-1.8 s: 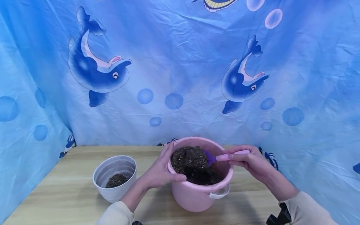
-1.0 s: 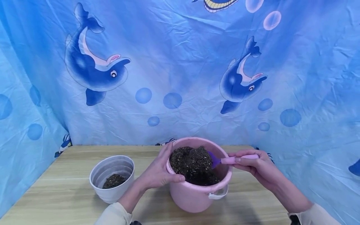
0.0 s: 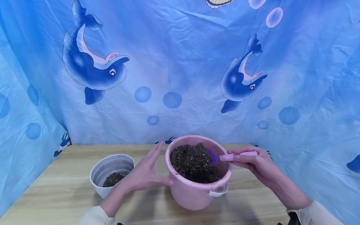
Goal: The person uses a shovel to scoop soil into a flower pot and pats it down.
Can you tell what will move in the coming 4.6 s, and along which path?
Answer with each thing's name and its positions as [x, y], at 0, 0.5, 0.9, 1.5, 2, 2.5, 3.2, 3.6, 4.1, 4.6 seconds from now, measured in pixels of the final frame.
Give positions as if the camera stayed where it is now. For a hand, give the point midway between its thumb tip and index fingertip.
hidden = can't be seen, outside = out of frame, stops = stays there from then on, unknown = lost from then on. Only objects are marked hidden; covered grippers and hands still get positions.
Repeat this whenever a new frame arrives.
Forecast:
purple shovel with pink handle: [220, 158] [217, 156] [215, 157] [204, 156] [191, 153] [177, 154] [158, 151] [151, 152] [141, 153] [135, 153]
left hand: [164, 162] [152, 165] [147, 166] [139, 170] [130, 171] [121, 171] [108, 170] [104, 171] [100, 170] [99, 168]
right hand: [230, 156] [225, 154] [224, 154] [215, 154] [196, 154] [180, 150] [165, 148] [156, 147] [145, 149] [140, 149]

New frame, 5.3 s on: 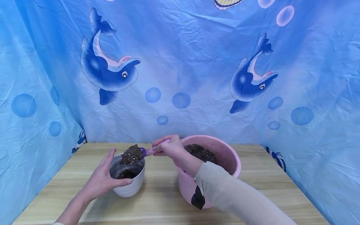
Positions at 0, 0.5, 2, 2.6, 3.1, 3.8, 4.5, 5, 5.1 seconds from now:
purple shovel with pink handle: [146, 152] [146, 154] [145, 154] [146, 153] [163, 148] [192, 136] [221, 141] [231, 145] [233, 147]
right hand: [148, 149] [147, 149] [142, 154] [143, 154] [163, 147] [196, 135] [230, 141] [238, 145] [239, 147]

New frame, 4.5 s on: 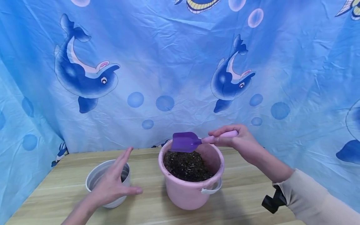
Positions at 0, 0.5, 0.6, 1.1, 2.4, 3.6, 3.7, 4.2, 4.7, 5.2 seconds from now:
purple shovel with pink handle: [201, 141] [212, 144] [213, 145] [212, 150] [205, 145] [191, 146] [191, 148] [193, 153] stops
left hand: [133, 168] [148, 165] [153, 164] [166, 160] [167, 161] unknown
right hand: [209, 140] [219, 144] [219, 145] [215, 151] [209, 142] [194, 142] [194, 144] [197, 147] stops

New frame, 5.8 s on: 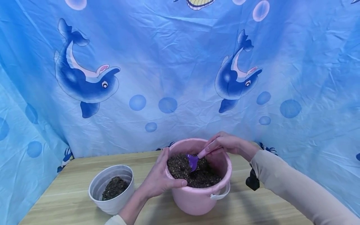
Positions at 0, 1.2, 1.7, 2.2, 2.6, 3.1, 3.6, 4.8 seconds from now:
purple shovel with pink handle: [198, 157] [199, 154] [202, 152] [207, 148] [210, 147] [210, 145] [203, 145] [165, 152]
right hand: [203, 150] [206, 149] [209, 147] [215, 144] [218, 143] [218, 141] [211, 142] [170, 148]

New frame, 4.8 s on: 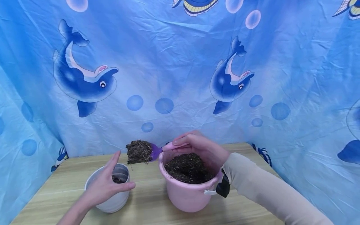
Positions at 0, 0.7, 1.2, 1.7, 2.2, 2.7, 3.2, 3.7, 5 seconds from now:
purple shovel with pink handle: [162, 149] [146, 154] [138, 156] [132, 160] [127, 165] [126, 167] [126, 164] [142, 154] [194, 140]
left hand: [122, 166] [104, 169] [100, 172] [97, 177] [98, 179] [99, 178] [99, 179] [101, 179] [126, 169]
right hand: [167, 146] [153, 148] [144, 151] [136, 155] [130, 159] [126, 164] [126, 165] [144, 156] [199, 144]

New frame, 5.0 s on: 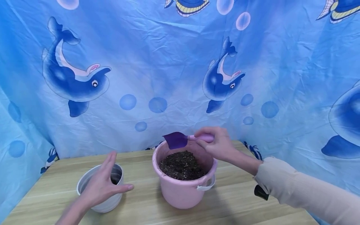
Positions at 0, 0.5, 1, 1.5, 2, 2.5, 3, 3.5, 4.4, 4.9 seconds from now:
purple shovel with pink handle: [187, 138] [198, 146] [196, 148] [194, 145] [190, 141] [186, 140] [187, 147] [186, 154] [188, 161] [188, 160]
left hand: [119, 168] [141, 165] [158, 167] [160, 162] [160, 163] unknown
right hand: [192, 141] [201, 148] [200, 151] [198, 145] [191, 137] [184, 134] [187, 139] [185, 146] [186, 152] [186, 150]

